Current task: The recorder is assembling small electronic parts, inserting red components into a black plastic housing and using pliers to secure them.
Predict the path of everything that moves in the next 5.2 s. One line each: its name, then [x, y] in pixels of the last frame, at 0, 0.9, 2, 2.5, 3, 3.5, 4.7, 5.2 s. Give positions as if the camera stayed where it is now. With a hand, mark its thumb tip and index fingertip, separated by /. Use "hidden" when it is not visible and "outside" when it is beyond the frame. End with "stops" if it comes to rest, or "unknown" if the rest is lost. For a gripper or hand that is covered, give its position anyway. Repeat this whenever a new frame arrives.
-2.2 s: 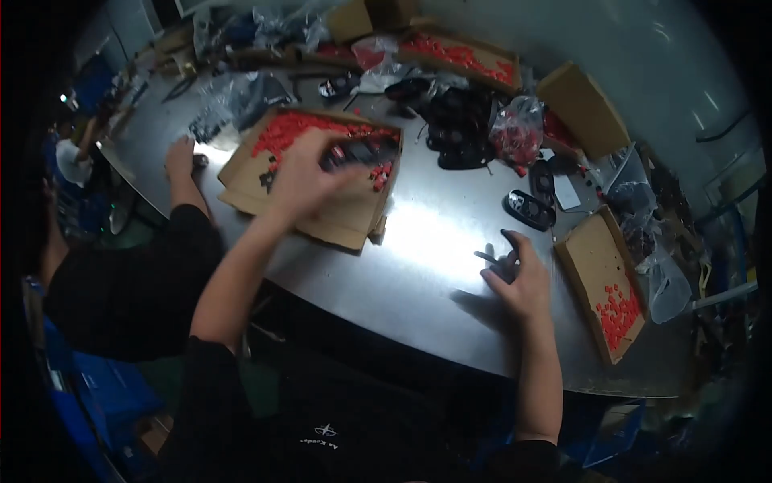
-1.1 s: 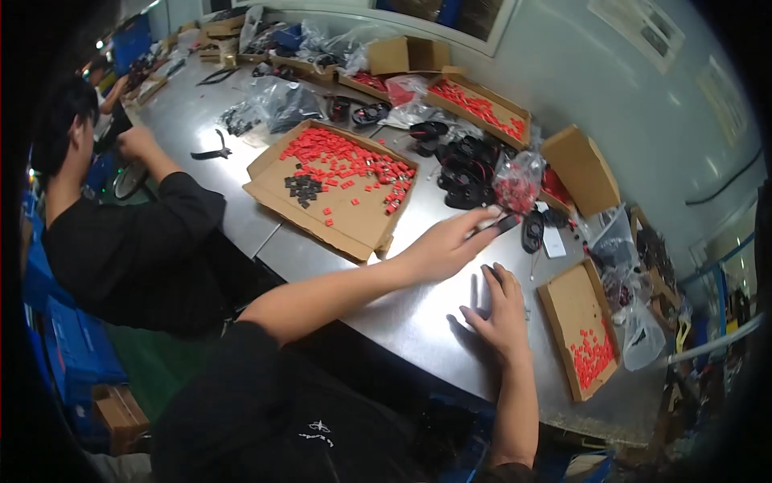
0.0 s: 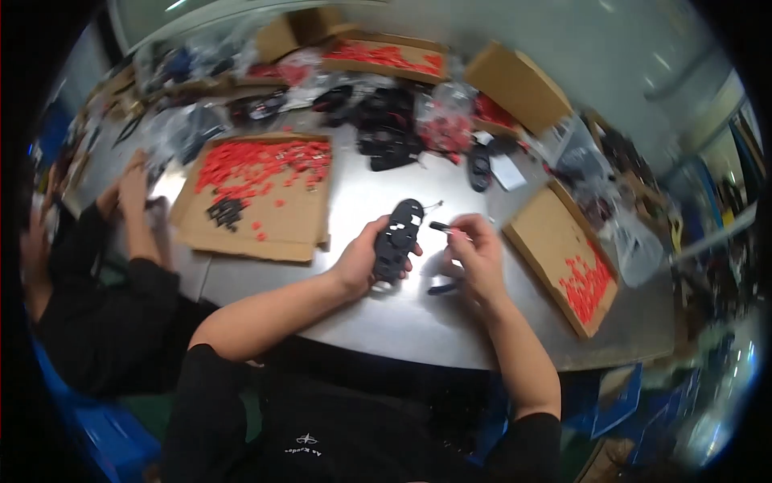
black plastic housing with fan and wire: [397, 242] [411, 253] [438, 225] [423, 279] [404, 295] [399, 297] [425, 280] [415, 290]
small red switch with metal pins: [449, 229] [412, 274] hidden hidden [386, 278] [386, 280] [404, 269] [397, 276]
small flat red retaining clip: hidden hidden hidden hidden hidden hidden [419, 230] [424, 247]
left hand: [381, 220]/[411, 233] [399, 231]/[419, 226] [437, 229]/[442, 221] [403, 307]/[421, 278] [392, 309]/[410, 248] [376, 305]/[400, 264] [406, 295]/[413, 258] [399, 303]/[403, 268]
right hand: [451, 235]/[450, 228] [417, 288]/[418, 274] [430, 272]/[436, 262] [415, 301]/[416, 235] [403, 322]/[412, 271] [404, 321]/[418, 278] [421, 232]/[422, 223] [434, 256]/[431, 246]

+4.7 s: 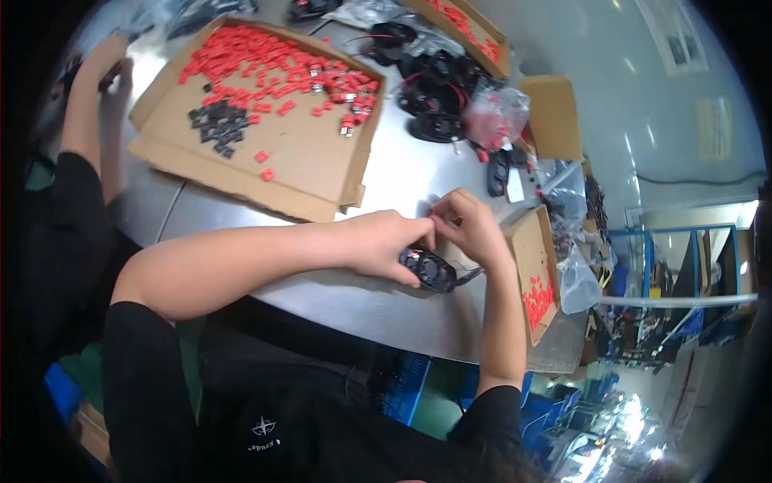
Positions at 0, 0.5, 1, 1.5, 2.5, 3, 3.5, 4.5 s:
black-handled cutting pliers: [471, 245] [471, 245] [471, 245] [471, 245] [477, 263] [471, 308] [505, 306] [465, 254]
small flat red retaining clip: [432, 214] [432, 233] [428, 259] [421, 257] stops
right hand: [434, 216]/[438, 207] [438, 244]/[441, 235] [429, 267]/[438, 256] [422, 268]/[427, 256] [467, 296]/[476, 223] [454, 325]/[484, 279] [575, 333]/[538, 289] [523, 288]/[498, 205]

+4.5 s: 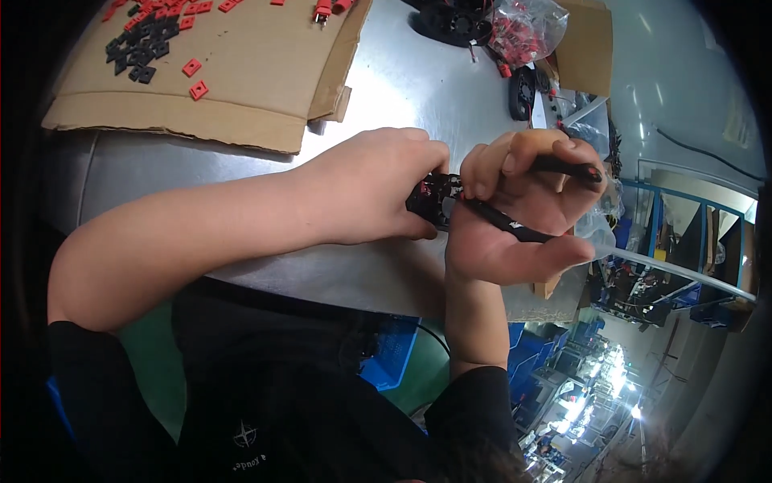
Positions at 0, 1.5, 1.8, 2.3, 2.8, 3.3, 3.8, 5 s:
black plastic housing with fan and wire: [437, 200] [430, 228] [435, 222] [435, 232] [432, 234] [429, 236] [435, 217] [434, 214]
black-handled cutting pliers: [507, 197] [537, 229] [516, 222] [527, 217] [534, 202] [543, 198] [526, 225] [514, 203]
small red switch with metal pins: [428, 190] hidden [428, 209] [424, 216] [425, 212] [425, 207] [426, 203] hidden
small flat red retaining clip: [428, 190] hidden [428, 209] [424, 216] [425, 212] [425, 207] [426, 203] hidden
left hand: [424, 230]/[424, 182] [412, 245]/[431, 203] [419, 236]/[435, 194] [406, 243]/[406, 210] [405, 246]/[404, 217] [409, 254]/[407, 221] [412, 242]/[429, 183] [422, 235]/[414, 199]
right hand: [603, 268]/[565, 129] [594, 304]/[538, 242] [593, 307]/[548, 219] [610, 232]/[539, 226] [587, 205]/[535, 241] [603, 220]/[527, 227] [582, 332]/[554, 225] [583, 242]/[518, 169]

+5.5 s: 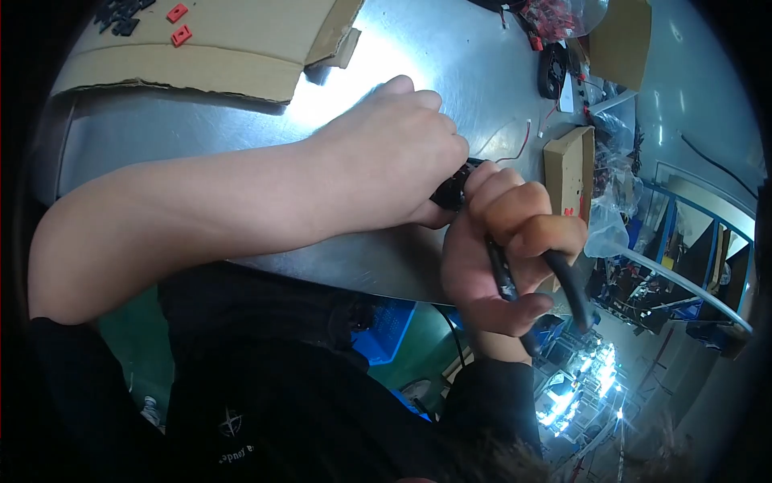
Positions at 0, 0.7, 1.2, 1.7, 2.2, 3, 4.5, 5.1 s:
black plastic housing with fan and wire: [456, 186] [447, 182] [433, 172] [426, 176] [421, 169] [432, 181] [445, 189] [441, 190]
black-handled cutting pliers: [521, 256] [565, 230] [541, 198] [562, 201] [552, 210] [564, 186] [559, 223] [546, 226]
small red switch with metal pins: hidden [439, 168] [426, 156] [422, 154] [420, 152] [427, 167] [441, 174] [440, 174]
small flat red retaining clip: hidden [439, 168] [426, 156] [422, 154] [420, 152] [427, 167] [441, 174] [440, 174]
left hand: [433, 205]/[430, 164] [424, 216]/[438, 157] [412, 201]/[417, 141] [405, 203]/[418, 151] [408, 192]/[412, 138] [419, 215]/[424, 146] [441, 220]/[420, 154] [434, 211]/[420, 154]
right hand: [544, 337]/[524, 242] [619, 296]/[594, 212] [609, 265]/[571, 171] [607, 227]/[562, 171] [596, 205]/[549, 193] [596, 154]/[557, 166] [607, 308]/[560, 201] [589, 256]/[541, 204]

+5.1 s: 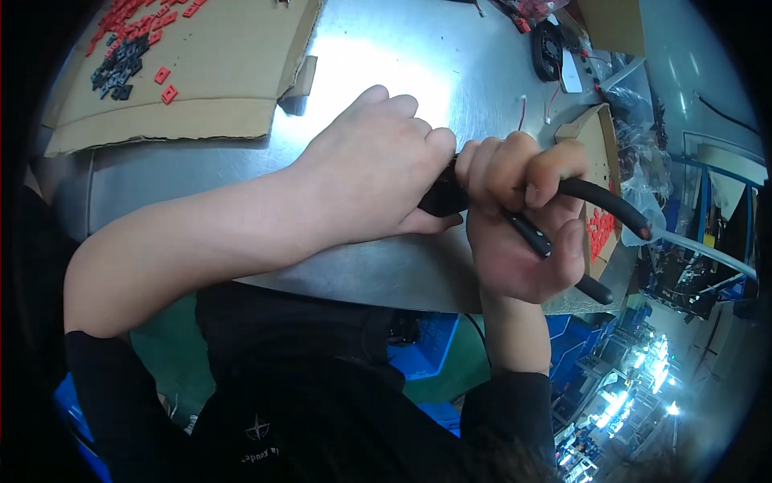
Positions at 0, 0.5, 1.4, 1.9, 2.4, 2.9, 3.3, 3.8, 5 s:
black plastic housing with fan and wire: [444, 193] [447, 189] [455, 156] [376, 153] [419, 144] [439, 177] [450, 181] [457, 182] [450, 190]
black-handled cutting pliers: [537, 215] [544, 223] [620, 186] [485, 119] [515, 118] [578, 201] [552, 211] [550, 225] [545, 214]
small red switch with metal pins: [440, 178] [440, 178] [439, 134] [421, 157] [438, 159] [442, 186] [449, 190] hidden hidden
small flat red retaining clip: [440, 178] [440, 178] [439, 134] [421, 157] [438, 159] [442, 186] [449, 190] hidden hidden
left hand: [440, 216]/[417, 160] [442, 215]/[409, 158] [430, 183]/[444, 113] [456, 96]/[436, 129] [429, 184]/[445, 111] [429, 211]/[438, 137] [424, 208]/[437, 129] [425, 207]/[439, 132] [413, 203]/[424, 144]
right hand: [590, 243]/[532, 190] [612, 315]/[549, 207] [648, 192]/[620, 138] [457, 144]/[455, 106] [479, 126]/[513, 97] [670, 305]/[620, 112] [648, 358]/[609, 140] [623, 398]/[597, 156] [652, 356]/[550, 174]

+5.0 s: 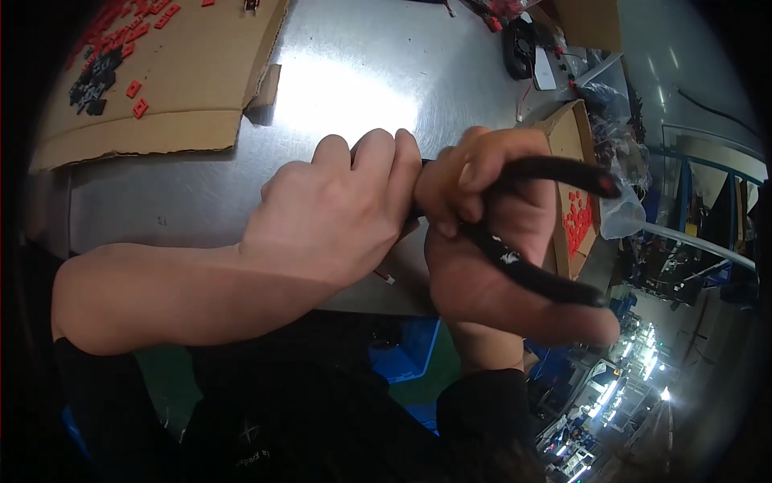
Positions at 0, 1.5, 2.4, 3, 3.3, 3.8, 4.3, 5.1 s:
black plastic housing with fan and wire: [417, 193] [399, 221] [420, 208] [417, 213] [425, 216] [413, 213] [398, 187] hidden
black-handled cutting pliers: [507, 217] [537, 218] [523, 218] [515, 288] [542, 270] [530, 281] [556, 225] [494, 114]
small red switch with metal pins: hidden hidden [421, 216] [421, 221] [425, 224] [416, 222] [406, 198] hidden
small flat red retaining clip: hidden hidden [421, 216] [421, 221] [425, 224] [416, 222] [406, 198] hidden
left hand: [381, 209]/[389, 148] [387, 230]/[383, 167] [391, 223]/[390, 171] [389, 232]/[384, 181] [392, 232]/[395, 181] [378, 233]/[390, 179] [387, 216]/[378, 157] unknown
right hand: [629, 356]/[512, 175] [608, 239]/[502, 265] [638, 304]/[534, 178] [536, 415]/[488, 269] [606, 385]/[563, 257] [576, 392]/[506, 258] [612, 282]/[535, 182] [565, 119]/[498, 75]

